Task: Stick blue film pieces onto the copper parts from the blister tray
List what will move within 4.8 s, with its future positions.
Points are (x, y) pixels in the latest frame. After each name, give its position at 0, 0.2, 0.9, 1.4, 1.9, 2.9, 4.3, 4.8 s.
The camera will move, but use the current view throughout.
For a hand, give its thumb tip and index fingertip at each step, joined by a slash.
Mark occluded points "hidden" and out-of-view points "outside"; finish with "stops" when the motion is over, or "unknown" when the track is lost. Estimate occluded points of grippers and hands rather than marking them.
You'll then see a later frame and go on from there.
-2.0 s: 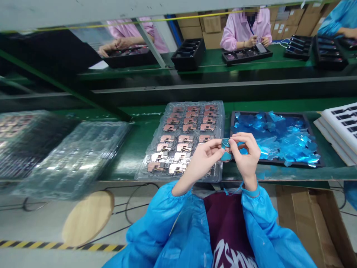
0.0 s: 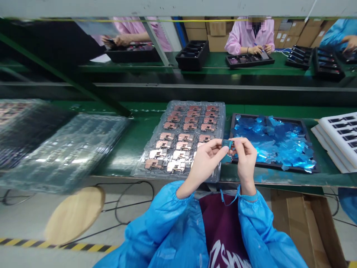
copper part: (228, 150) (228, 150) (225, 149) (223, 149) (221, 141) (212, 145) hidden hidden
blue film piece: (226, 156) (226, 156) (223, 155) (222, 153) (220, 148) hidden hidden hidden
left hand: (231, 147)/(230, 147) (231, 148)/(229, 148) (227, 146)/(227, 147) (225, 144)/(227, 141) (221, 138)/(224, 139) (209, 136)/(205, 136) (167, 107)/(169, 104) (183, 104)/(185, 103)
right hand: (237, 139)/(229, 145) (237, 140)/(228, 144) (232, 140)/(226, 143) (229, 142)/(225, 137) (229, 148)/(224, 147) (221, 142)/(215, 141) (227, 133)/(226, 133) (227, 131)/(226, 131)

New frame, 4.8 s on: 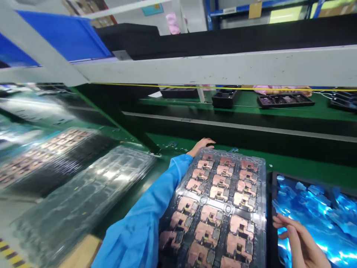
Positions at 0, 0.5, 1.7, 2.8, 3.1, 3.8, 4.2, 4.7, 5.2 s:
copper part: hidden hidden outside outside outside outside outside (210, 159) (212, 159)
right hand: (287, 227)/(279, 219) (290, 223)/(280, 214) outside outside outside outside/(274, 255) outside/(266, 263) (296, 258)/(284, 236) (297, 259)/(284, 241)

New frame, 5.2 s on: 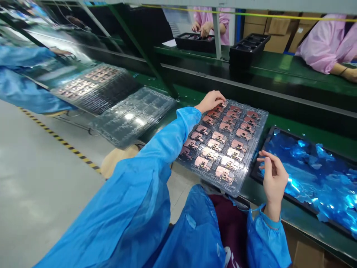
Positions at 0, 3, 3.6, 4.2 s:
clear plastic blister tray: (134, 114) hidden (73, 115) (26, 103)
right hand: (267, 159)/(262, 154) (261, 164)/(260, 157) (94, 143)/(99, 136) (66, 101)/(81, 100)

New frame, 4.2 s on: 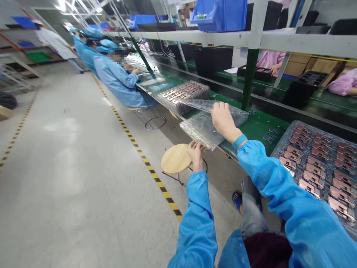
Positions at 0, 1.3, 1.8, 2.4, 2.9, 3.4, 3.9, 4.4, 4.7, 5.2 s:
clear plastic blister tray: (215, 110) (263, 148) (322, 166) (321, 165) stops
clear plastic blister tray: (209, 128) hidden (228, 129) stops
copper part: hidden hidden hidden hidden hidden (272, 110) outside outside outside outside
blue film piece: hidden hidden hidden hidden hidden (277, 108) outside outside outside outside
left hand: (202, 142)/(197, 139) (258, 103)/(274, 111) (289, 137)/(282, 132) (287, 145)/(281, 133) (264, 119)/(268, 116) (279, 112)/(275, 113) outside outside outside outside

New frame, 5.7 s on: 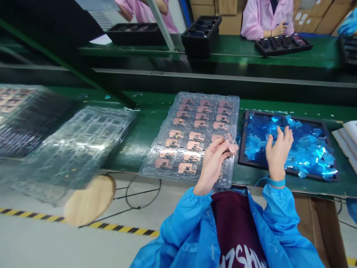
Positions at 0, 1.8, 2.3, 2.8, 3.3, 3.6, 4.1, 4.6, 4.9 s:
copper part: (231, 147) (214, 173) stops
copper part: hidden (156, 127) (179, 147) (220, 159) (221, 156) (210, 148) (218, 148) (217, 157) (218, 159)
blue film piece: hidden (158, 127) (185, 145) (221, 160) (222, 163) (222, 159) hidden hidden hidden
left hand: (229, 141)/(229, 141) (165, 125)/(152, 124) (181, 151)/(176, 149) (219, 161)/(218, 152) (220, 157)/(218, 150) (210, 146)/(206, 144) (217, 143)/(213, 142) (218, 153)/(220, 156) (220, 156)/(221, 159)
right hand: (271, 135)/(274, 128) (243, 150)/(243, 148) (200, 158)/(202, 145) (228, 152)/(224, 159) (228, 157)/(222, 158) (236, 168)/(231, 169) (233, 145)/(236, 132) (256, 147)/(252, 140) (278, 150)/(273, 144)

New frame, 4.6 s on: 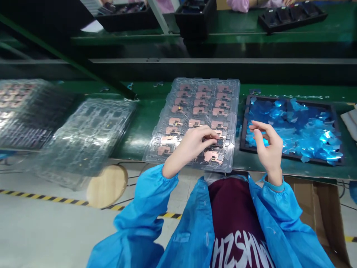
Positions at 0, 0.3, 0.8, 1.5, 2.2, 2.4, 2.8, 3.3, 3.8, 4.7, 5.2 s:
copper part: hidden hidden (257, 92) (263, 124) (257, 132) (255, 128) (242, 117) (240, 120) (218, 131) (216, 135) (216, 135)
blue film piece: hidden hidden hidden (266, 123) (257, 136) (255, 133) (255, 126) hidden hidden hidden hidden
left hand: (217, 138)/(220, 141) (220, 141)/(221, 144) (262, 96)/(262, 91) (266, 133)/(265, 127) (259, 133)/(256, 128) (254, 131)/(251, 125) (244, 118)/(241, 115) (246, 116)/(238, 117) (218, 126)/(225, 119) (167, 116)/(161, 107) unknown
right hand: (257, 131)/(253, 123) (280, 132)/(275, 127) (279, 138)/(272, 132) (269, 126)/(271, 123) (266, 129)/(263, 127) (261, 133)/(258, 132) (263, 139)/(263, 139) (260, 120)/(264, 111) (262, 123)/(254, 122) (252, 122)/(249, 123) (254, 124)/(252, 125)

